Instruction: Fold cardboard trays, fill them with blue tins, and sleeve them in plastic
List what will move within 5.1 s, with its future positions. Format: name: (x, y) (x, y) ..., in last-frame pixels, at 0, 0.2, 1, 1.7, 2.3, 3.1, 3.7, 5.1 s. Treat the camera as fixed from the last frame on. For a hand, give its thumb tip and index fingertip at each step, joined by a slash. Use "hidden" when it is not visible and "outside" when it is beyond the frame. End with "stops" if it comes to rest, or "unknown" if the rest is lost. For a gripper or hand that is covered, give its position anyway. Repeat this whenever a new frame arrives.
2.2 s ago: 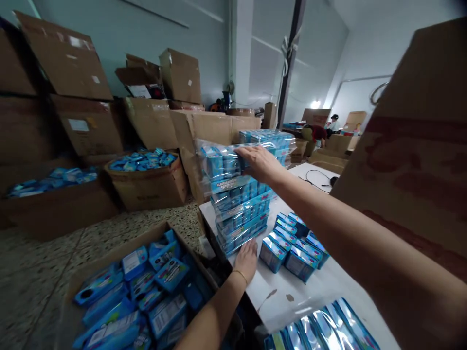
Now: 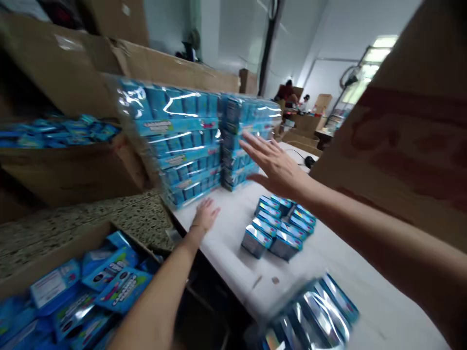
plastic-sleeved tray of blue tins: (310, 319) (310, 319) (277, 342) (208, 198) (255, 241) stops
left hand: (218, 210)/(215, 205) (214, 264)/(220, 264) outside/(208, 338) (184, 196)/(183, 198) outside/(301, 342) outside outside outside
right hand: (250, 178)/(241, 147) (344, 269)/(336, 249) (316, 249)/(316, 252) unknown

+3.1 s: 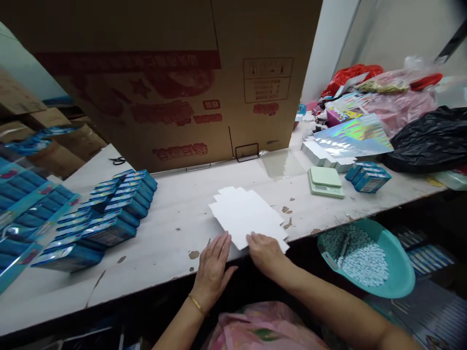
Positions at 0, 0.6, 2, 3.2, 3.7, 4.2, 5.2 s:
white and blue foldable cardboard tray: (247, 218) (235, 225) (203, 232) (200, 221) (201, 222) (201, 224) (210, 268)
left hand: (230, 262)/(230, 240) (223, 264)/(228, 255) (204, 254)/(203, 260) (210, 248)/(212, 255) (207, 247)/(212, 245) (215, 259)/(214, 260) (185, 241)/(189, 230)
right hand: (253, 250)/(247, 242) (258, 255)/(243, 253) (232, 246)/(233, 251) (224, 242)/(216, 238) (225, 244)/(211, 236) (222, 245)/(213, 235) (205, 232)/(203, 227)

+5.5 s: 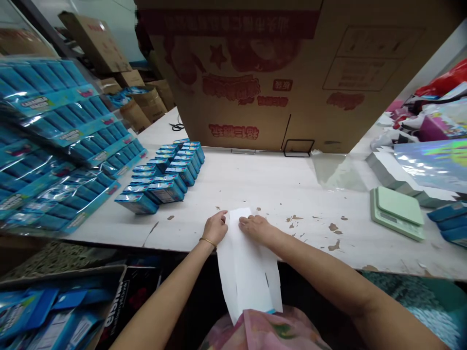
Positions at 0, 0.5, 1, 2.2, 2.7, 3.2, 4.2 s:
white and blue foldable cardboard tray: (249, 264) (250, 264) (252, 266) (255, 273) (254, 273) (248, 226) (261, 238)
left hand: (223, 225)/(229, 212) (235, 225)/(239, 229) (239, 222)/(237, 225) (240, 212)/(238, 224) (242, 220)/(240, 227) (255, 270)/(258, 246) (259, 257)/(264, 250)
right hand: (247, 230)/(241, 231) (256, 218)/(252, 214) (258, 219)/(252, 213) (248, 222)/(246, 222) (252, 233)/(247, 229) (269, 217)/(266, 214) (267, 223)/(268, 227)

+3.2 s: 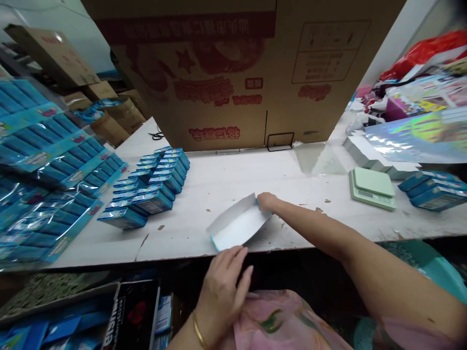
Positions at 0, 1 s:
white and blue foldable cardboard tray: (239, 224) (251, 232)
left hand: (246, 262)/(246, 240) (249, 250)/(254, 243)
right hand: (258, 212)/(256, 209) (256, 217)/(258, 221)

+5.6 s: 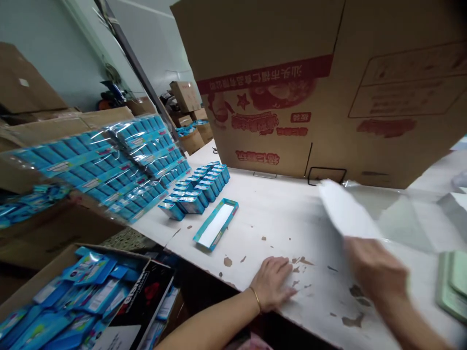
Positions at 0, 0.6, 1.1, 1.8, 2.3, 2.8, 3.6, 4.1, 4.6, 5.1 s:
white and blue foldable cardboard tray: hidden (271, 267) (272, 264) (268, 269) (260, 252) (261, 247) (261, 244) (261, 248) (265, 251) (258, 248)
left hand: (296, 292)/(294, 267) (241, 259)/(244, 257) (243, 279)/(250, 279) (244, 285)/(243, 287) (255, 284)/(255, 288) (261, 285)/(258, 287) (257, 272)/(258, 267) (255, 285)/(258, 287) (254, 290)/(256, 291) (249, 285)/(250, 289)

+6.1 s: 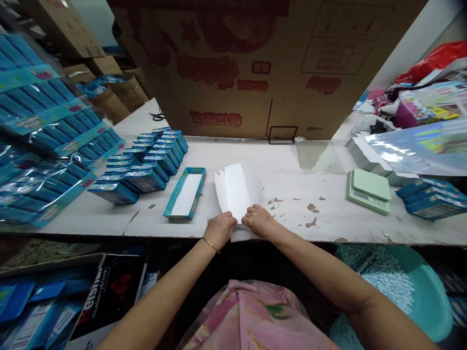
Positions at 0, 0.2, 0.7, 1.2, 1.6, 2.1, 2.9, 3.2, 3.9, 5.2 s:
white and blue foldable cardboard tray: (237, 194) (237, 194) (244, 196) (243, 200) (240, 194) (239, 194) (239, 191) (238, 191) (233, 190) (229, 228)
left hand: (235, 222)/(237, 225) (240, 220)/(239, 224) (240, 219)/(239, 222) (238, 221)/(237, 224) (241, 219)/(241, 222) (241, 219)/(242, 222) (239, 211)/(236, 208) (238, 220)/(237, 224) (244, 219)/(244, 217) (212, 203)/(212, 190)
right hand: (247, 220)/(248, 224) (248, 219)/(247, 223) (247, 232)/(241, 219) (262, 221)/(259, 222) (252, 220)/(252, 222) (254, 220)/(252, 223) (252, 212)/(244, 208) (250, 214)/(243, 216) (254, 218)/(242, 206) (223, 248)/(223, 239)

